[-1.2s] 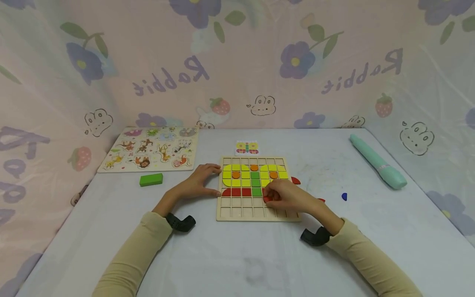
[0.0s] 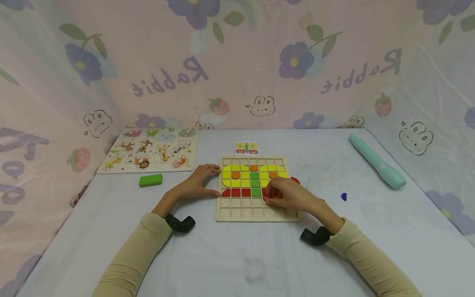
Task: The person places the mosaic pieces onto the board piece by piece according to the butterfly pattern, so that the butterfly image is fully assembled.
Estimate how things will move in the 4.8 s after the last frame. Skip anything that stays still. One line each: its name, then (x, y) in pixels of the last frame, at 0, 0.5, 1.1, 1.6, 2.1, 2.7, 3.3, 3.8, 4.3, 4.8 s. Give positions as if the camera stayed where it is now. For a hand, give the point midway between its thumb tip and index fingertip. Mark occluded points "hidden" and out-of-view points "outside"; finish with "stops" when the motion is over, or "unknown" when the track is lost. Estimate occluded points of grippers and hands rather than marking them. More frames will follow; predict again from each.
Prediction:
blue semicircle piece: (344, 196) (344, 196) (344, 196) (344, 196) (344, 196) (344, 196) (344, 196) (344, 196) (344, 198) (332, 191)
right hand: (269, 202) (269, 201) (270, 200) (270, 201) (295, 183) (275, 199) (270, 205) (291, 190) (348, 193) (334, 193)

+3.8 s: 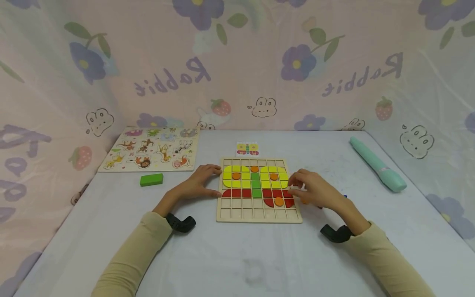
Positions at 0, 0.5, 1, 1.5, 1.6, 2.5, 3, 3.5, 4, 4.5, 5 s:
blue semicircle piece: (345, 197) (345, 200) (333, 193) (275, 196) (267, 198) (257, 199) stops
red quarter-circle piece: (296, 183) (296, 183) (296, 183) (296, 183) (296, 183) (296, 183) (296, 183) (295, 180) (300, 183) (299, 183) (264, 191)
right hand: (292, 192) (348, 195) (335, 195) (276, 200) (267, 202) (259, 202) (297, 177) (298, 183) (304, 184) (303, 184) (267, 193)

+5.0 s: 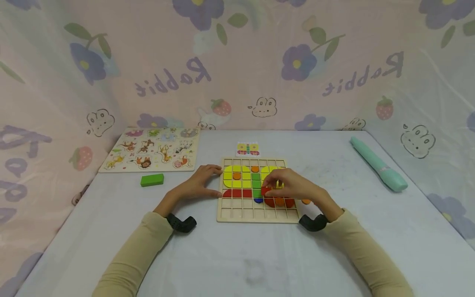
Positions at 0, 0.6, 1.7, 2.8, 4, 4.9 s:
red quarter-circle piece: (265, 191) (248, 202) stops
orange round piece: (306, 201) (306, 201) hidden (306, 200) (238, 202) (237, 202)
right hand: (267, 193) (250, 203) (252, 200) (309, 204) (238, 205) (279, 198)

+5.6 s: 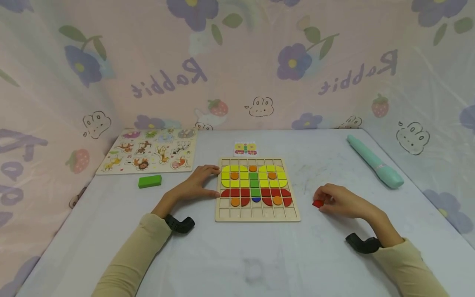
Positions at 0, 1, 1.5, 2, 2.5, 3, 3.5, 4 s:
red quarter-circle piece: (318, 203) (312, 204) (316, 202) (318, 201) (300, 198) (235, 196) (225, 201) hidden
right hand: (321, 207) (313, 206) (318, 205) (320, 205) (299, 202) (237, 200) (226, 202) unknown

